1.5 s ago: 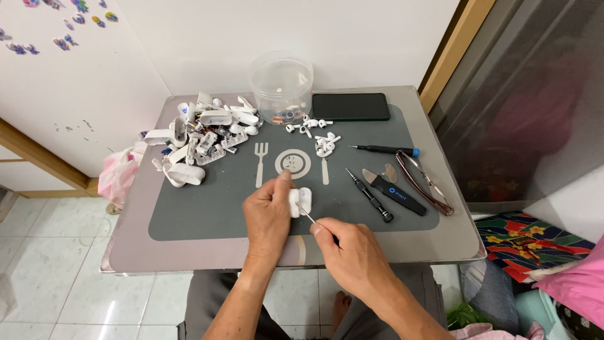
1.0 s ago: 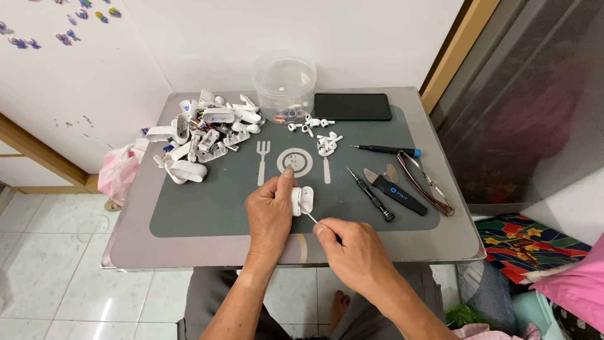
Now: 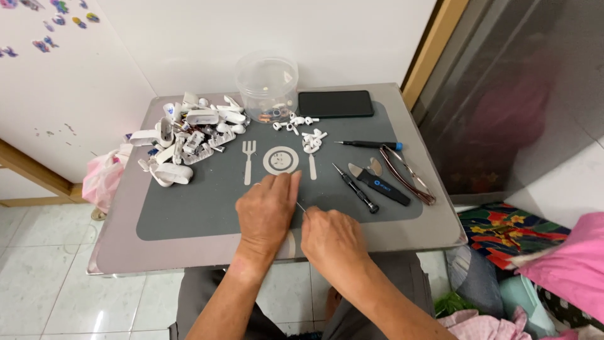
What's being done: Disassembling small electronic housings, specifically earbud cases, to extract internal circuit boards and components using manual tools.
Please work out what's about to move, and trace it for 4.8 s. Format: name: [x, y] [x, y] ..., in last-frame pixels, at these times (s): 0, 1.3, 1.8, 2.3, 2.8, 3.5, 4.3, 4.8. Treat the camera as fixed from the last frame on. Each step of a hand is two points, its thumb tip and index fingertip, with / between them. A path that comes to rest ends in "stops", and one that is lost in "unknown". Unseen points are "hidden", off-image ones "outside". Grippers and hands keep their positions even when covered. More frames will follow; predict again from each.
blue-handled screwdriver: [303, 210] [353, 213] [325, 189] [319, 224] [316, 224] [305, 206] [324, 192] [323, 194]
earbud case inner frame with battery and circuit board: hidden [290, 210] [281, 204] [263, 205] [273, 208] [286, 205] [276, 195] [269, 203]
white earbud case lid: hidden [301, 199] [294, 198] [273, 193] [278, 192] [286, 184] [310, 187] [308, 191]
left hand: [293, 170]/[278, 195] [303, 215]/[300, 186] [294, 208]/[297, 180] [265, 181]/[274, 183] [279, 183]/[275, 186] [283, 191]/[283, 168] [293, 198]/[284, 176] [244, 203]/[220, 176]
right hand: [310, 215]/[315, 233] [348, 219]/[345, 202] [312, 190]/[304, 191] [311, 228]/[307, 210] [312, 225]/[301, 207] [313, 220]/[312, 202] [309, 195]/[318, 176] [306, 199]/[314, 185]

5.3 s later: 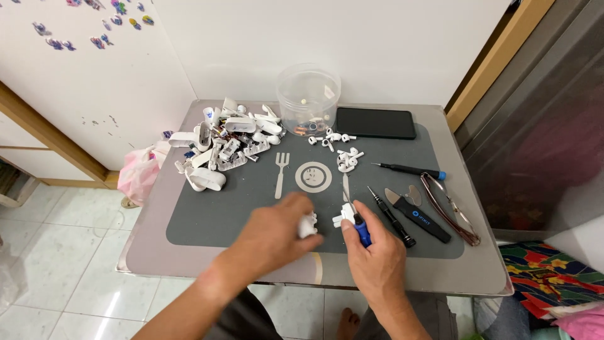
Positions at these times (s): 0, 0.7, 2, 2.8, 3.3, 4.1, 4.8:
blue-handled screwdriver: [360, 225] [363, 220] [341, 214] [379, 224] [377, 219] [346, 236] [394, 189]
white earbud case outer shell: [305, 227] [328, 212] hidden [235, 186] [216, 182] stops
earbud case inner frame with battery and circuit board: [311, 224] hidden [312, 222] [240, 203] [198, 192] stops
small round white button: hidden hidden hidden [268, 236] [267, 232] [214, 202] [214, 202]
left hand: [323, 242]/[314, 215] [359, 206]/[351, 204] [320, 221]/[319, 215] [248, 188]/[240, 163] [274, 232]/[273, 230] [266, 227]/[266, 224] [250, 222]/[257, 223]
right hand: [347, 225]/[355, 204] [358, 229]/[353, 202] [334, 221]/[333, 201] [374, 223]/[377, 205] [371, 224]/[374, 206] [359, 233]/[353, 224] [402, 197]/[398, 183]

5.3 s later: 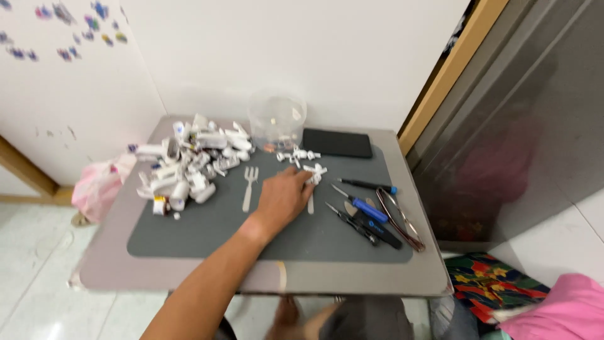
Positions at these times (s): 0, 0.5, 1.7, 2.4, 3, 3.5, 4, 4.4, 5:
black pry tool with metal blade: [376, 228] [376, 228] [393, 216] [308, 230] [303, 220] [345, 227] [351, 221] [358, 218] [363, 216]
white earbud with dark tip: hidden hidden [283, 224] [285, 226] [284, 225] [269, 222] [278, 111] hidden hidden
left hand: [307, 182]/[306, 174] [303, 173]/[301, 173] [279, 229]/[284, 222] [283, 232]/[281, 231] [277, 232]/[281, 225] [262, 218]/[265, 226] [269, 97]/[274, 110] [287, 120]/[286, 131] [276, 152]/[273, 155]

